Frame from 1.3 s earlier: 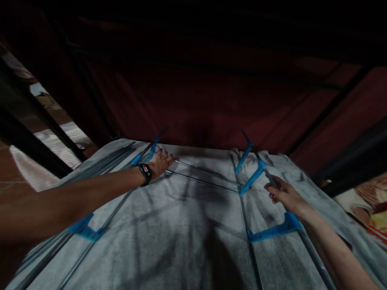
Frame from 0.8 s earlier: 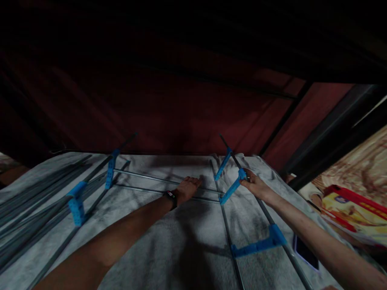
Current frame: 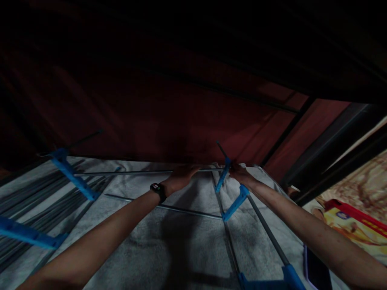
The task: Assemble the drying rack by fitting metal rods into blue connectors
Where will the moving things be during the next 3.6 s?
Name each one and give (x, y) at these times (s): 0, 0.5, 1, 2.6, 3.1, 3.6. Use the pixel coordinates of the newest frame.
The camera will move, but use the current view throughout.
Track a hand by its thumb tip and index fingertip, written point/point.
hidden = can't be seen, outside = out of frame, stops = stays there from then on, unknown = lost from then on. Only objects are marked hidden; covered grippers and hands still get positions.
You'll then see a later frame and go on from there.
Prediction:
thin metal rod: (148, 172) (138, 172) (136, 172) (143, 171) (153, 173) (153, 173)
left hand: (187, 175)/(201, 169) (189, 173)/(201, 167) (188, 173)/(200, 167) (188, 173)/(200, 167) (204, 220)/(208, 213) (209, 215)/(212, 212)
right hand: (228, 173)/(227, 167) (223, 174)/(220, 168) (222, 175)/(220, 174) unknown

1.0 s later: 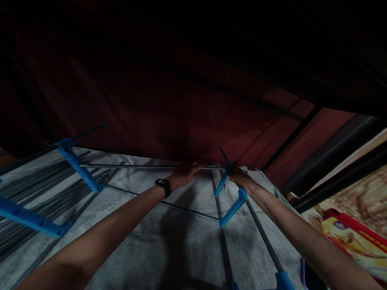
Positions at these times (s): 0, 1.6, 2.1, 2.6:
thin metal rod: (151, 166) (156, 165) (166, 168) (166, 168)
left hand: (193, 172)/(205, 167) (193, 171)/(205, 167) (205, 220)/(210, 212) (211, 215)/(214, 212)

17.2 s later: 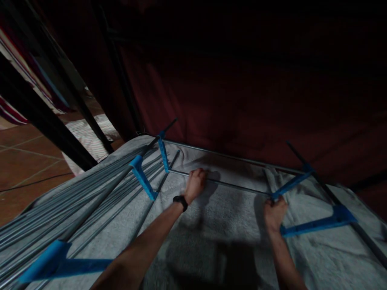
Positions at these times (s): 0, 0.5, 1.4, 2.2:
rack side frame with blue connectors: (314, 225) (307, 228) stops
left hand: (202, 179)/(206, 174) (168, 175)/(166, 166) (169, 175)/(166, 169) (183, 225)/(182, 210)
right hand: (266, 199)/(273, 194) (209, 185)/(207, 180) (205, 182)/(203, 182) outside/(240, 284)

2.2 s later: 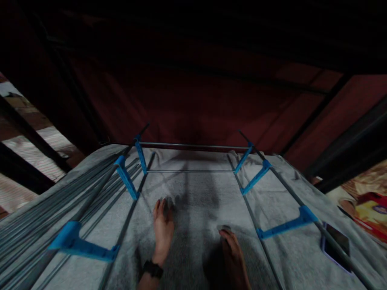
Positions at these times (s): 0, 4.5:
left hand: (168, 209)/(166, 199) (217, 252)/(226, 241)
right hand: (225, 241)/(219, 234) (267, 244)/(263, 229)

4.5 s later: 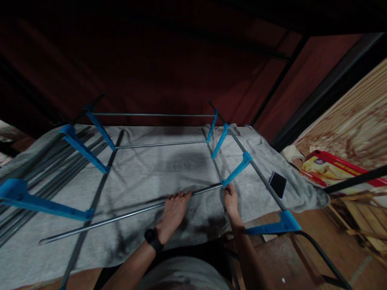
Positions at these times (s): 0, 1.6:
thin metal rod: (136, 213) (144, 204)

